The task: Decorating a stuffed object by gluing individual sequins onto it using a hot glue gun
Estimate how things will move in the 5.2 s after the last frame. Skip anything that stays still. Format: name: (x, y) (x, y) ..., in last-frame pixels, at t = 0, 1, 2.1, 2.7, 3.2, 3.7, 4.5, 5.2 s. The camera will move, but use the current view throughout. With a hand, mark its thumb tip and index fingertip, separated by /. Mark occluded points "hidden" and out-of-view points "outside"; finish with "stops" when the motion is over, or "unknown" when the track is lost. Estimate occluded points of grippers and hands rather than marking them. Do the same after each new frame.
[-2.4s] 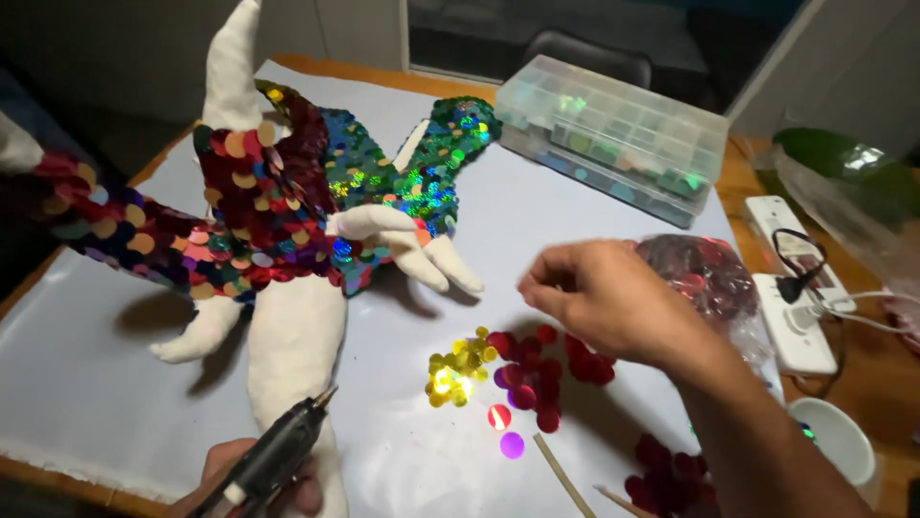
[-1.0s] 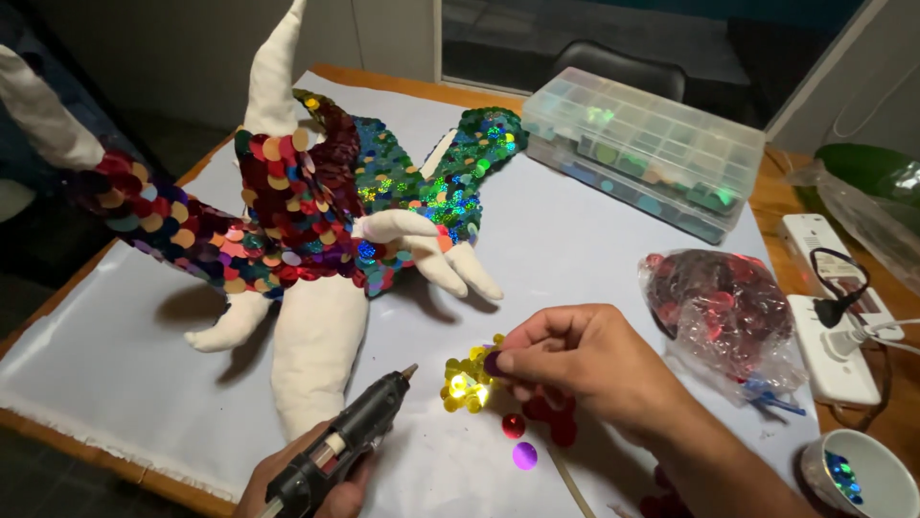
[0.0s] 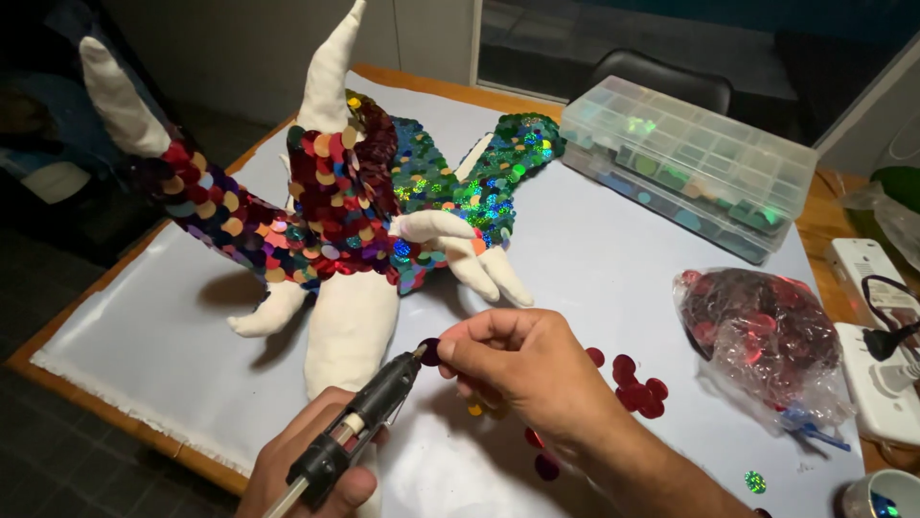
black hot glue gun: (356, 424) (369, 426) (324, 433) (335, 445) (297, 453) (284, 446) (323, 442) (303, 441)
left hand: (365, 469)/(387, 433) (390, 445)/(373, 454) (321, 480)/(343, 424) (336, 473)/(359, 426) (273, 453)/(304, 431) (301, 459)/(312, 451) (313, 490)/(341, 422) (324, 461)/(339, 448)
right hand: (439, 342)/(438, 360) (449, 334)/(448, 344) (438, 303)/(424, 302) (420, 305)/(411, 302) (412, 319)/(403, 295) (428, 329)/(402, 298) stops

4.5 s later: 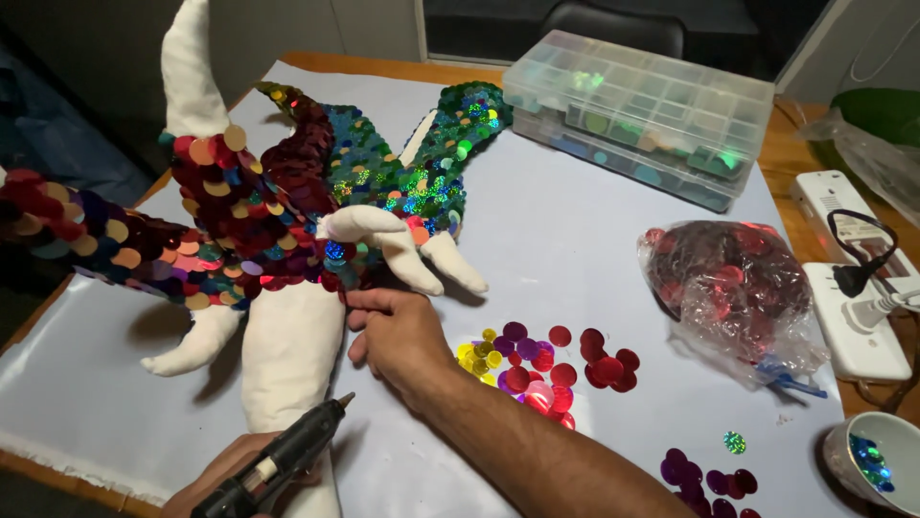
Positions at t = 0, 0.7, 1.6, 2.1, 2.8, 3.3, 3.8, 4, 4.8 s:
black hot glue gun: (277, 460) (271, 456) (242, 450) (276, 455) (316, 465) (247, 496) (260, 478) (250, 476) (223, 463)
red sequin: hidden hidden hidden hidden hidden hidden (357, 380) (311, 386) (247, 385)
left hand: (268, 514)/(299, 435) (295, 474)/(312, 457) (274, 473)/(289, 456) (331, 439)/(338, 416) (336, 479)/(341, 477) (248, 507)/outside (231, 515)/(272, 496) (223, 511)/(248, 499) (193, 505)/(213, 479)
right hand: (381, 332)/(346, 301) (380, 329)/(347, 303) (376, 324)/(340, 300) (386, 328)/(353, 311) (497, 385)/(496, 379) (502, 364)/(500, 353) (359, 382)/(362, 370) (310, 381)/(315, 381) (244, 380)/(255, 370)

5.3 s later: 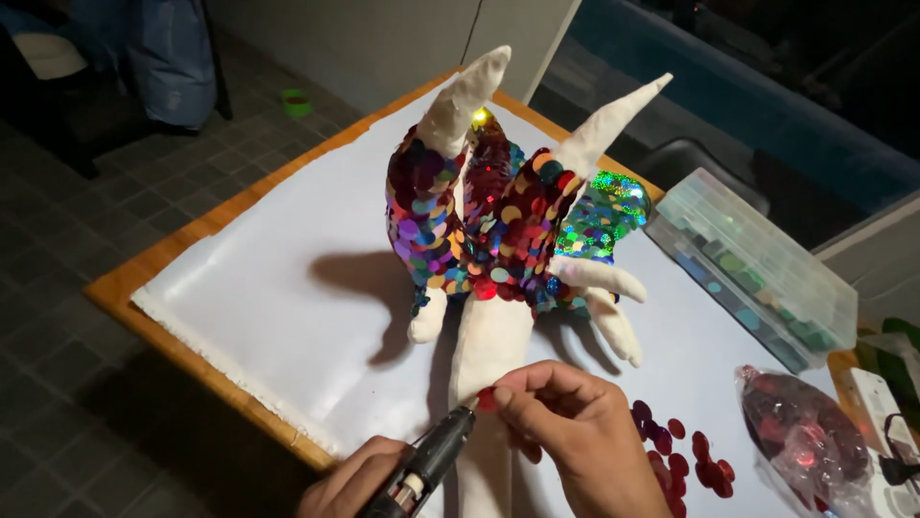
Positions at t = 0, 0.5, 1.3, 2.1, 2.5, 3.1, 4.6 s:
black hot glue gun: (428, 465) (440, 469) (442, 476) (449, 479) (453, 480) (453, 477) (428, 476)
red sequin: (489, 399) (492, 406) (490, 401) hidden hidden (478, 303) (482, 303)
left hand: (397, 480)/(418, 468) (436, 493)/(432, 474) (444, 497)/(416, 513) (427, 485)/(444, 479) (423, 486)/(442, 486) (419, 486)/(439, 493) (400, 496)/(438, 487)
right hand: (495, 391)/(488, 399) (502, 403)/(491, 410) (504, 398)/(494, 408) (478, 320)/(488, 315) (477, 322)/(481, 312) (513, 324)/(472, 302) (692, 374)/(691, 371)

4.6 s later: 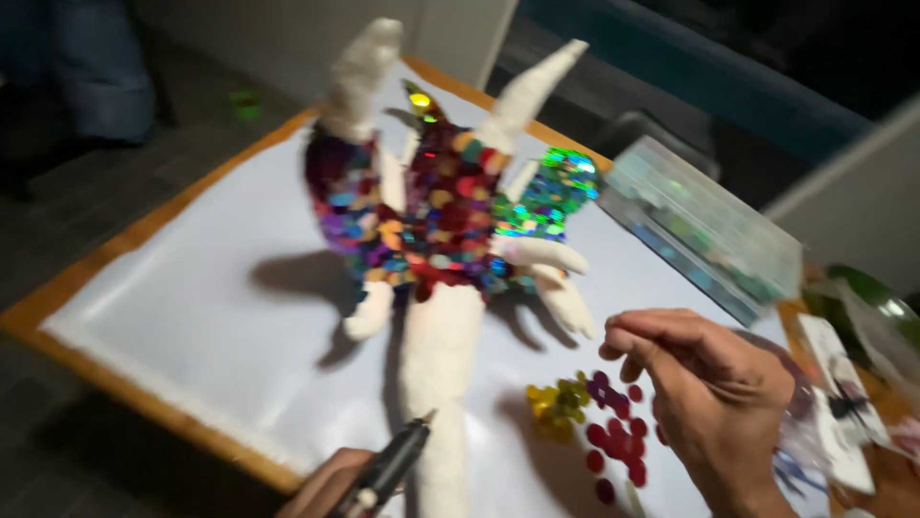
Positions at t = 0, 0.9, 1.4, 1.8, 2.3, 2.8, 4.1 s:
black hot glue gun: (385, 468) (380, 474) (398, 484) (442, 478) (436, 485) (445, 487) (430, 486)
red sequin: (595, 460) (595, 460) outside (541, 488) (523, 443) (506, 425) (486, 328)
left hand: (358, 491)/(397, 477) (385, 490)/(387, 509) (405, 501)/(414, 509) (407, 504)/(440, 487) (403, 506)/(438, 480) (414, 513)/(436, 493) (409, 488)/(442, 474)
right hand: (621, 335)/(620, 333) (648, 483)/(651, 483) (599, 493)/(579, 508) unknown

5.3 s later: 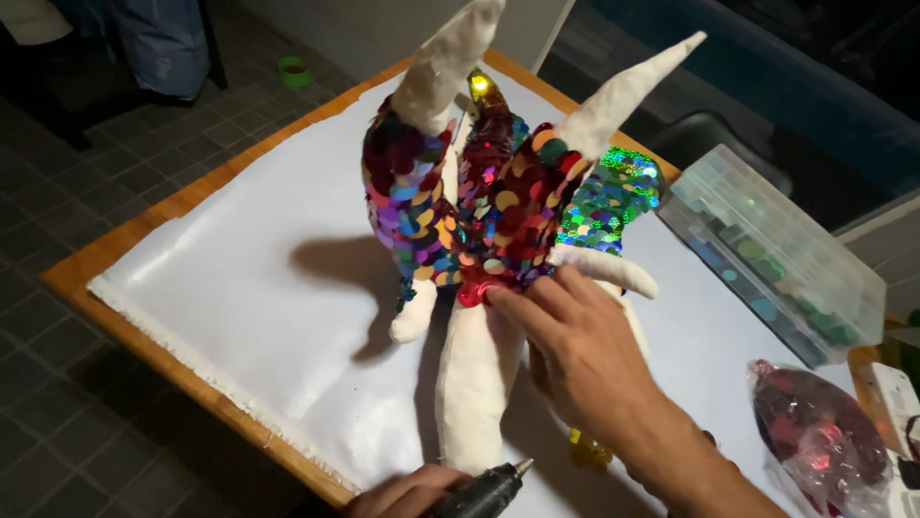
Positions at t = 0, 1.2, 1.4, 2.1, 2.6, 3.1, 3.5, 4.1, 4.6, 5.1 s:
black hot glue gun: (482, 495) (486, 505) (481, 490) (466, 443) (453, 401) (442, 403) (457, 407) (465, 406) (475, 413) (471, 416)
red sequin: (660, 473) (660, 473) (654, 466) (640, 448) (569, 353) (542, 332) (536, 339) (529, 346) (523, 343) (531, 328)
left hand: (452, 490)/(474, 491) outside unknown
right hand: (528, 328)/(492, 292) (648, 480)/(637, 466) (648, 457)/(650, 447) (655, 445)/(648, 438) (582, 354)/(574, 361) (551, 328)/(548, 349) (551, 341)/(544, 358) (550, 354)/(538, 355) (545, 350)/(535, 348) (554, 332)/(545, 339)

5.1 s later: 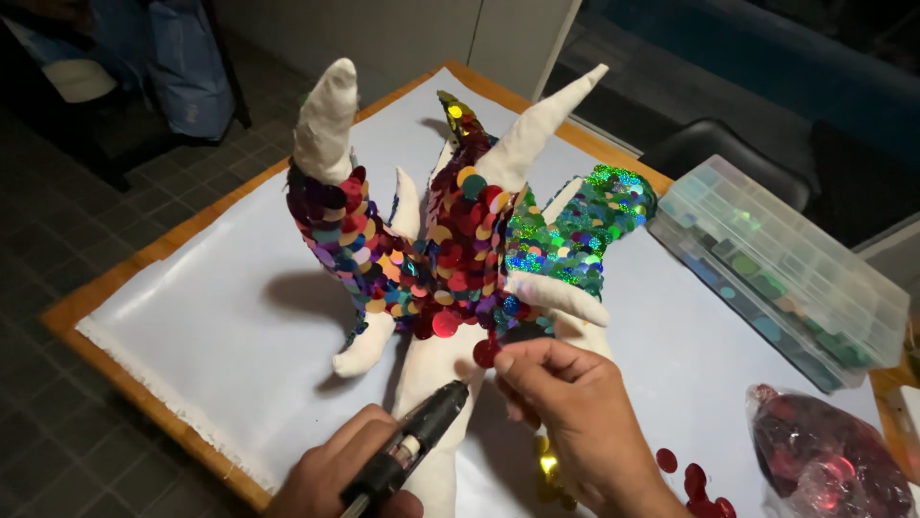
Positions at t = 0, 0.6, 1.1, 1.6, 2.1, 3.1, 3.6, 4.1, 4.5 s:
black hot glue gun: (410, 445) (400, 456) (398, 455) (386, 462) (369, 455) (410, 457) (417, 446) stops
red sequin: (486, 353) (467, 325) stops
red sequin: hidden hidden hidden hidden outside (527, 429) (501, 382) (500, 377) (487, 394)
left hand: (420, 475)/(409, 457) (380, 460)/(407, 453) (386, 455)/(412, 457) (369, 473)/(399, 453) (365, 488)/(382, 461) (389, 470)/(428, 467) (392, 463)/(422, 459) (397, 460)/(425, 461) (389, 465)/(422, 465)
right hand: (501, 357)/(494, 364) (458, 332)/(473, 339) (461, 346)/(463, 326) (626, 391)/(616, 346) outside/(657, 504) (536, 422)/(528, 440) (510, 392)/(508, 399) (513, 381)/(503, 391) (499, 399)/(493, 410)

